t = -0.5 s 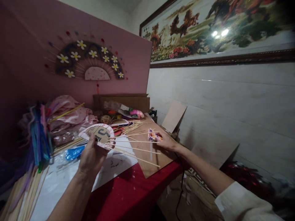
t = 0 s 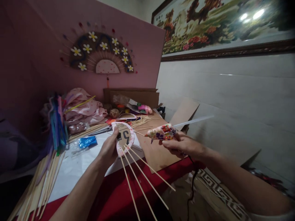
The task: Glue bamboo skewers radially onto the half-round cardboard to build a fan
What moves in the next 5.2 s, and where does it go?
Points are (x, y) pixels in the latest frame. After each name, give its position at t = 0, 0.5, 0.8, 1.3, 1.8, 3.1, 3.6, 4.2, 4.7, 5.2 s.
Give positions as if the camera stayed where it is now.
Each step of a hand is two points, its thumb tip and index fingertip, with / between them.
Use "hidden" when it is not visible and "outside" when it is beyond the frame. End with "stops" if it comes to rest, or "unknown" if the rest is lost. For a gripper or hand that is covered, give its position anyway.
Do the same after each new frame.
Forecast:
colorful patterned hot glue gun: (162, 133) (144, 141) (142, 141) (141, 142) (141, 142) (141, 141) (142, 140) (144, 141) (146, 143) (146, 144)
left hand: (120, 129)/(127, 132) (123, 132)/(128, 132) (124, 133)/(128, 133) stops
right hand: (163, 142)/(166, 146) (144, 149)/(152, 154) (143, 149)/(154, 154) (141, 150)/(151, 153) (141, 150)/(150, 153) (141, 150)/(148, 154) (141, 148)/(151, 154) (144, 150)/(158, 152) (147, 153)/(156, 158) (147, 153)/(153, 159)

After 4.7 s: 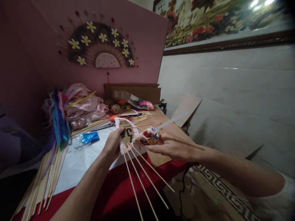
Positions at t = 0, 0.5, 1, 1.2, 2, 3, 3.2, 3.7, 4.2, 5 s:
right hand: (150, 147)/(159, 153) (150, 148)/(156, 154) (149, 146)/(156, 151) (149, 145)/(159, 149) (144, 145)/(155, 150) (143, 145)/(150, 152) (144, 143)/(153, 151) (144, 142)/(154, 151) (142, 141)/(150, 148) (145, 144)/(156, 150)

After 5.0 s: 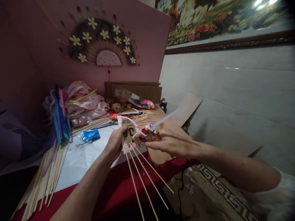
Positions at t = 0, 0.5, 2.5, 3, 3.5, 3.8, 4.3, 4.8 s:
half-round cardboard fan base with skewers: (129, 130) (129, 130) (105, 120) (104, 121) (105, 121) (107, 120) (117, 122) (118, 123)
colorful patterned hot glue gun: (147, 134) (148, 133) hidden (171, 133) stops
bamboo skewer: hidden hidden hidden hidden (125, 120) (159, 106) (153, 130) (149, 132)
left hand: (129, 128)/(133, 127) (129, 128)/(133, 128) (101, 117)/(104, 114) (101, 117)/(104, 114) (102, 118)/(106, 115) (109, 119)/(111, 116) (120, 122)/(123, 122) (123, 123)/(125, 123)
right hand: (147, 142)/(158, 149) (149, 140)/(144, 147) (150, 126)/(147, 129) unknown

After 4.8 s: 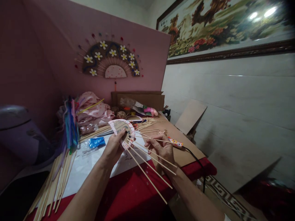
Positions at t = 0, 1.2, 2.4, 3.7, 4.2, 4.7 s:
half-round cardboard fan base with skewers: (124, 131) (123, 130) (120, 128) (118, 128) (121, 129) (122, 129)
left hand: (128, 130)/(130, 130) (131, 136)/(130, 133) (126, 134)/(125, 130) (127, 133)/(123, 130) (129, 135)/(127, 130) (130, 135)/(130, 132)
right hand: (151, 140)/(153, 141) (152, 139)/(154, 141) (147, 140)/(146, 134) (154, 137)/(154, 136) (156, 137)/(155, 134) (157, 135)/(155, 136)

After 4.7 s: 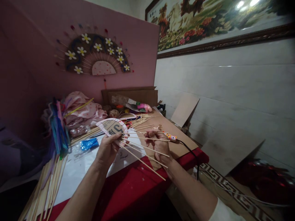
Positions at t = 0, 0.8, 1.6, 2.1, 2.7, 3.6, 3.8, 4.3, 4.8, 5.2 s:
half-round cardboard fan base with skewers: (113, 128) (114, 129) (109, 128) (109, 128) (102, 126) (103, 127) (103, 128) (103, 127) stops
bamboo skewer: (144, 133) (145, 133) (143, 132) (142, 132) (138, 136) (140, 131) stops
left hand: (122, 134)/(122, 130) (122, 136)/(120, 131) (118, 133)/(115, 129) (117, 133)/(116, 128) (114, 130)/(109, 127) (115, 130)/(109, 127) (114, 130)/(110, 128) stops
right hand: (150, 131)/(148, 132) (149, 132)/(149, 133) (148, 136)/(149, 131) (146, 136)/(147, 133) (145, 135)/(145, 132) (148, 136)/(151, 130) (147, 137)/(150, 130) stops

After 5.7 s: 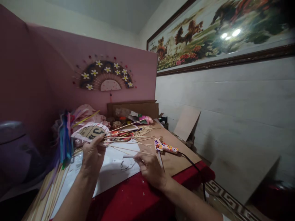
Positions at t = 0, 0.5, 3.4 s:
half-round cardboard fan base with skewers: (91, 133) (87, 133) (106, 137)
bamboo skewer: (126, 126) (123, 126) (138, 136)
left hand: (105, 134)/(97, 130) (101, 135)/(92, 131) (117, 140)/(114, 138)
right hand: (137, 159)/(133, 161) (96, 216)/(99, 208) unknown

